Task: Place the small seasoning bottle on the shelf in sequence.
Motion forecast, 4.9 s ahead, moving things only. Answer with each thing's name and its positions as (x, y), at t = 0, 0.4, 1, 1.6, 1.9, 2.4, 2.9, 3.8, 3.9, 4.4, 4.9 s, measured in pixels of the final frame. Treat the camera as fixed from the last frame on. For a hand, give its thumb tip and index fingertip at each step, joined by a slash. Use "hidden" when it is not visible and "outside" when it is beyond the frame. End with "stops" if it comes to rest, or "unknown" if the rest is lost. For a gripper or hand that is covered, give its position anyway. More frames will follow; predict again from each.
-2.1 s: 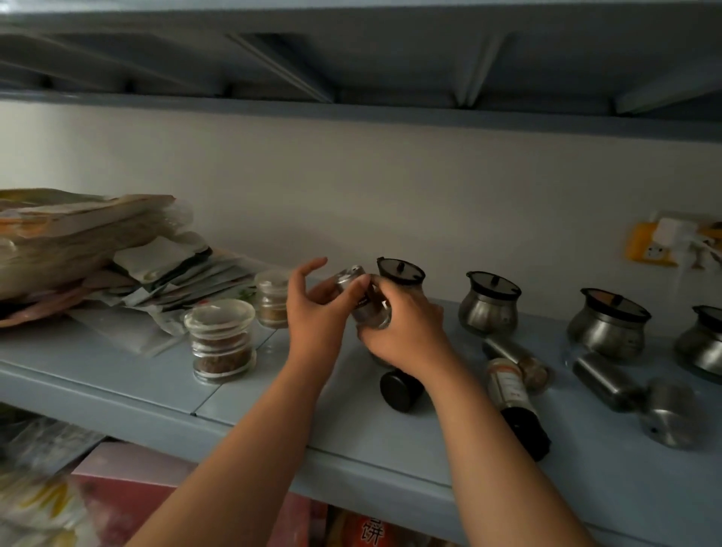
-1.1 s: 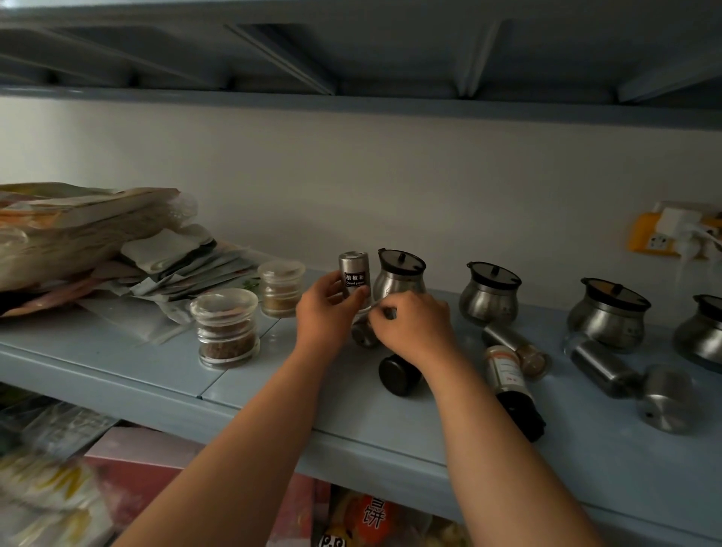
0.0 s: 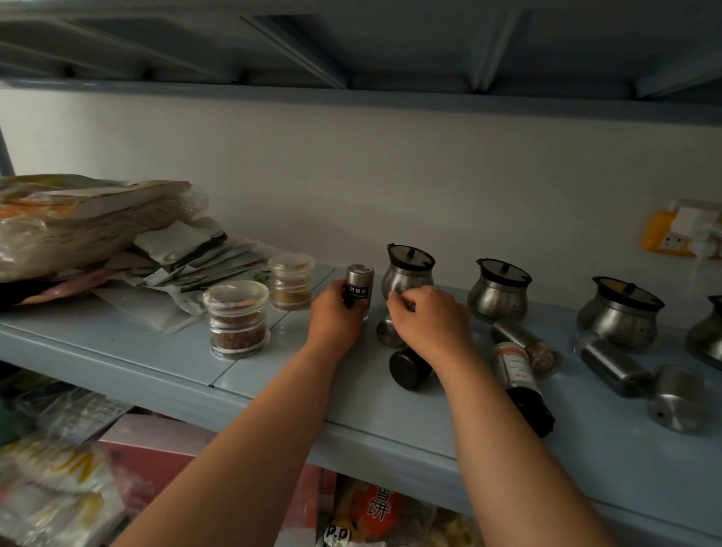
steel shaker with white label: (389, 330) (389, 330) (405, 316) (407, 321) (409, 306) (417, 287) (434, 274) (433, 290) (432, 292) (432, 301) (430, 301)
left hand: (362, 300)/(355, 284) (360, 298)/(349, 278) (409, 315)/(400, 290) (411, 342)/(404, 298) (400, 319)/(397, 286) (406, 304)/(404, 269) (428, 291)/(419, 269) (418, 299)/(413, 278) (417, 302)/(414, 282) (416, 311)/(419, 293) (414, 311)/(412, 292)
right hand: (394, 289)/(399, 319) (394, 289)/(403, 322) (449, 277)/(436, 268) (434, 292)/(422, 305) (438, 300)/(427, 285) (424, 301)/(428, 259) (426, 293)/(437, 274) (442, 301)/(424, 298) (445, 304)/(426, 310) (451, 297)/(437, 310) (451, 298)/(441, 315)

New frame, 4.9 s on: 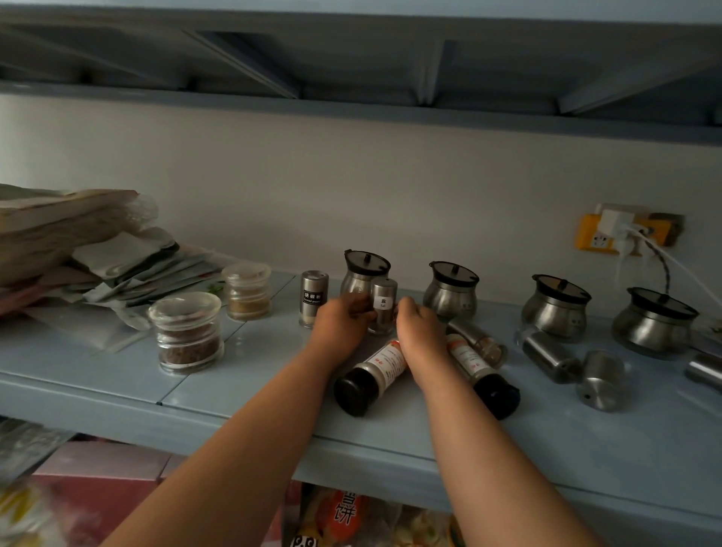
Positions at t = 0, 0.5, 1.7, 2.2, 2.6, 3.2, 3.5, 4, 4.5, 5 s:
steel shaker with black label and brown contents: (477, 342) (477, 342) (492, 342) (495, 323) (490, 308) (483, 295) (488, 295) (502, 284) (499, 287) (483, 283)
left hand: (370, 315)/(368, 296) (396, 259)/(395, 258) (465, 327)/(468, 321) (469, 307)/(457, 311) (475, 279)/(465, 305) (474, 280)/(455, 277) (484, 287)/(476, 271) (513, 303)/(495, 277) (495, 309)/(488, 284) (486, 303)/(476, 284)
right hand: (403, 300)/(393, 317) (418, 252)/(419, 265) (482, 345)/(485, 347) (496, 331)/(499, 325) (488, 325)/(498, 296) (479, 325)/(490, 293) (483, 317)/(495, 295) (500, 306)/(507, 290) (493, 312)/(512, 287) (491, 312)/(500, 285)

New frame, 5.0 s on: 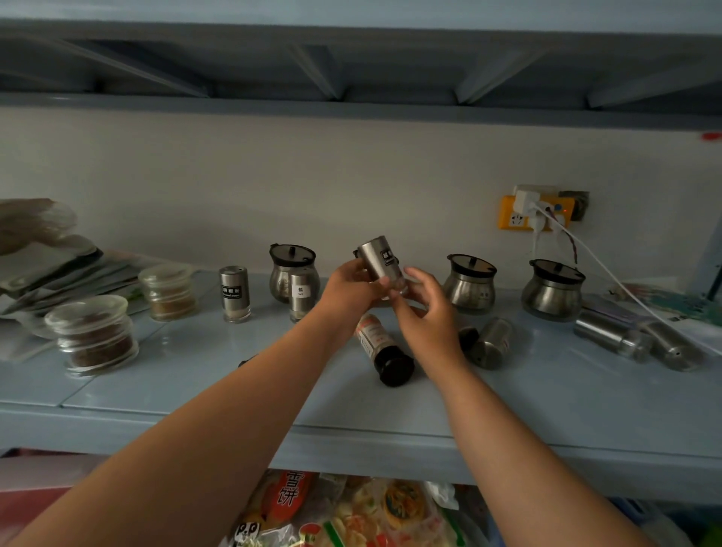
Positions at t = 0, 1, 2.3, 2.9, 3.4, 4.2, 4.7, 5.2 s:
steel shaker with black label and brown contents: (384, 265) (389, 276) (377, 296) stops
steel shaker with printed lettering: (466, 337) (466, 337) (466, 337) (466, 337) (481, 330) (499, 275) (509, 270) (500, 266)
left hand: (387, 283)/(383, 266) (380, 288)/(382, 274) (368, 304)/(358, 294) (439, 281)/(452, 262) (454, 319)/(463, 308) (492, 285)/(477, 280) (468, 278)/(464, 269) (476, 276)/(455, 267)
right hand: (390, 291)/(399, 266) (386, 295)/(381, 286) (393, 298)/(380, 312) (493, 272)/(484, 265) (499, 295)/(485, 294) (456, 303)/(481, 268) (479, 284)/(494, 261) (463, 291)/(468, 264)

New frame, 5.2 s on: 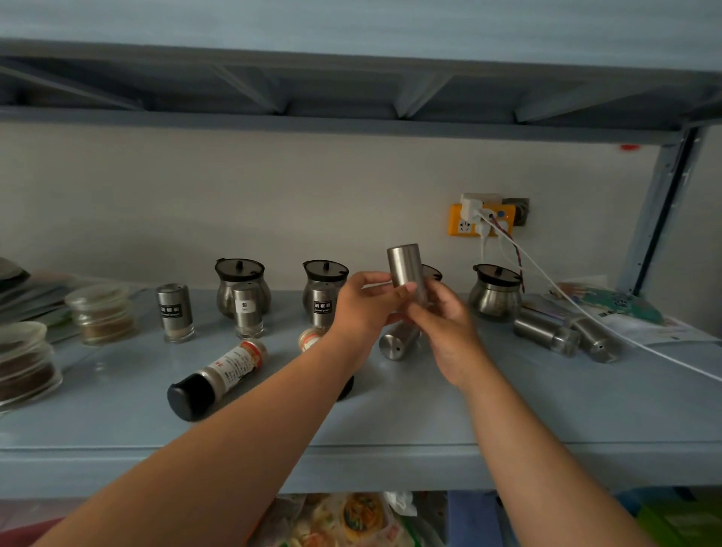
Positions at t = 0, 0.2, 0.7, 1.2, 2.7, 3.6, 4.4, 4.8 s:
steel shaker with printed lettering: (407, 276) (407, 275) (405, 270) (407, 277) (405, 301) (405, 299) (394, 311) (389, 309)
steel shaker with red-and-white label: (398, 339) (398, 339) (398, 339) (398, 339) (428, 326) (427, 321) hidden hidden
left hand: (412, 284)/(394, 276) (410, 280)/(394, 274) (409, 281)/(400, 269) (411, 288)/(395, 269) (416, 311)/(381, 278) (410, 296)/(401, 292) (399, 296)/(391, 287) (390, 301)/(386, 277)
right hand: (399, 299)/(406, 273) (407, 296)/(420, 279) (416, 288)/(404, 274) (401, 303)/(410, 285) (396, 337)/(409, 324) (409, 315)/(414, 312) (392, 314)/(406, 303) (407, 314)/(409, 317)

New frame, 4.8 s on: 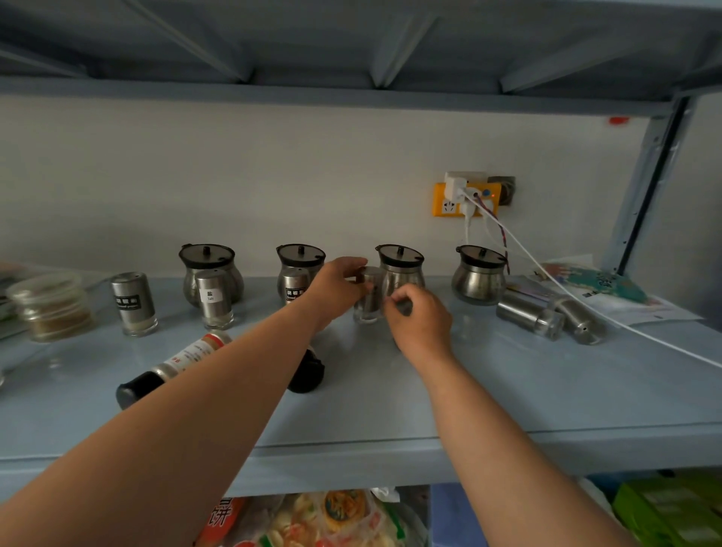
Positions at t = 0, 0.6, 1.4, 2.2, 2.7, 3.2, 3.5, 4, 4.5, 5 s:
steel shaker with red-and-white label: hidden (402, 305) (432, 301) (468, 266) (458, 261) (445, 266) (470, 245) (451, 269) (431, 290) (432, 293)
left hand: (368, 286)/(364, 261) (361, 285)/(362, 262) (385, 301)/(417, 276) (461, 286)/(443, 269) (447, 284)/(437, 273) (442, 278)/(437, 268) (459, 269)/(441, 255) (449, 278)/(435, 268) (427, 305)/(424, 301) (419, 312)/(426, 314)
right hand: (385, 299)/(388, 303) (387, 303)/(388, 295) (410, 307)/(433, 306) (458, 278)/(456, 281) (451, 281)/(446, 272) (448, 278)/(450, 268) (469, 267)/(465, 255) (451, 287)/(446, 273) (435, 315)/(431, 293) (437, 320)/(425, 303)

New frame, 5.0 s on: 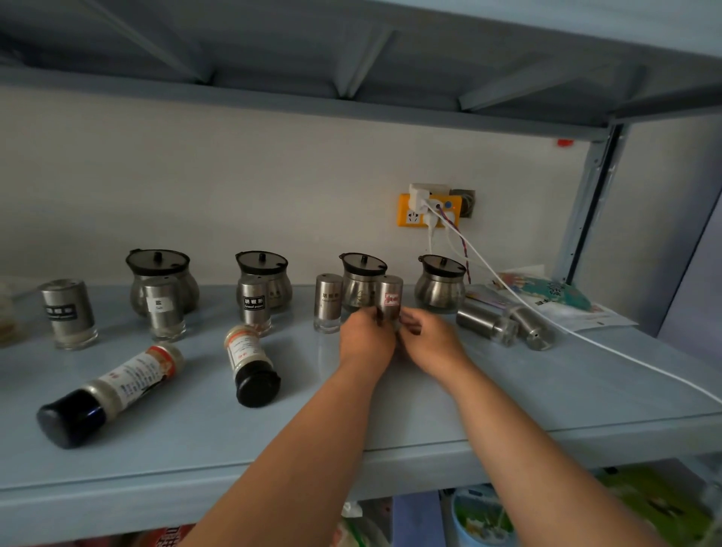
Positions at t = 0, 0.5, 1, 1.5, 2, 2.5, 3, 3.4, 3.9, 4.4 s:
steel shaker with white salt label: (487, 323) (487, 323) (487, 323) (484, 317) (466, 309) (456, 282) (462, 283) (466, 282) (448, 280) (454, 287)
left hand: (382, 320)/(388, 322) (387, 322)/(393, 327) (387, 296)/(379, 299) (431, 319)/(436, 307) (445, 325)/(448, 324) (430, 284)/(431, 290) (445, 291)/(457, 278) (453, 294)/(458, 277) (439, 287)/(437, 270) (440, 300)/(439, 282)
right hand: (398, 328)/(388, 312) (401, 325)/(393, 312) (409, 317)/(413, 312) (476, 326)/(492, 301) (462, 320)/(474, 296) (460, 279)/(467, 284) (487, 283)/(451, 270) (492, 282)/(450, 267) (424, 308)/(442, 284) (432, 307)/(455, 291)

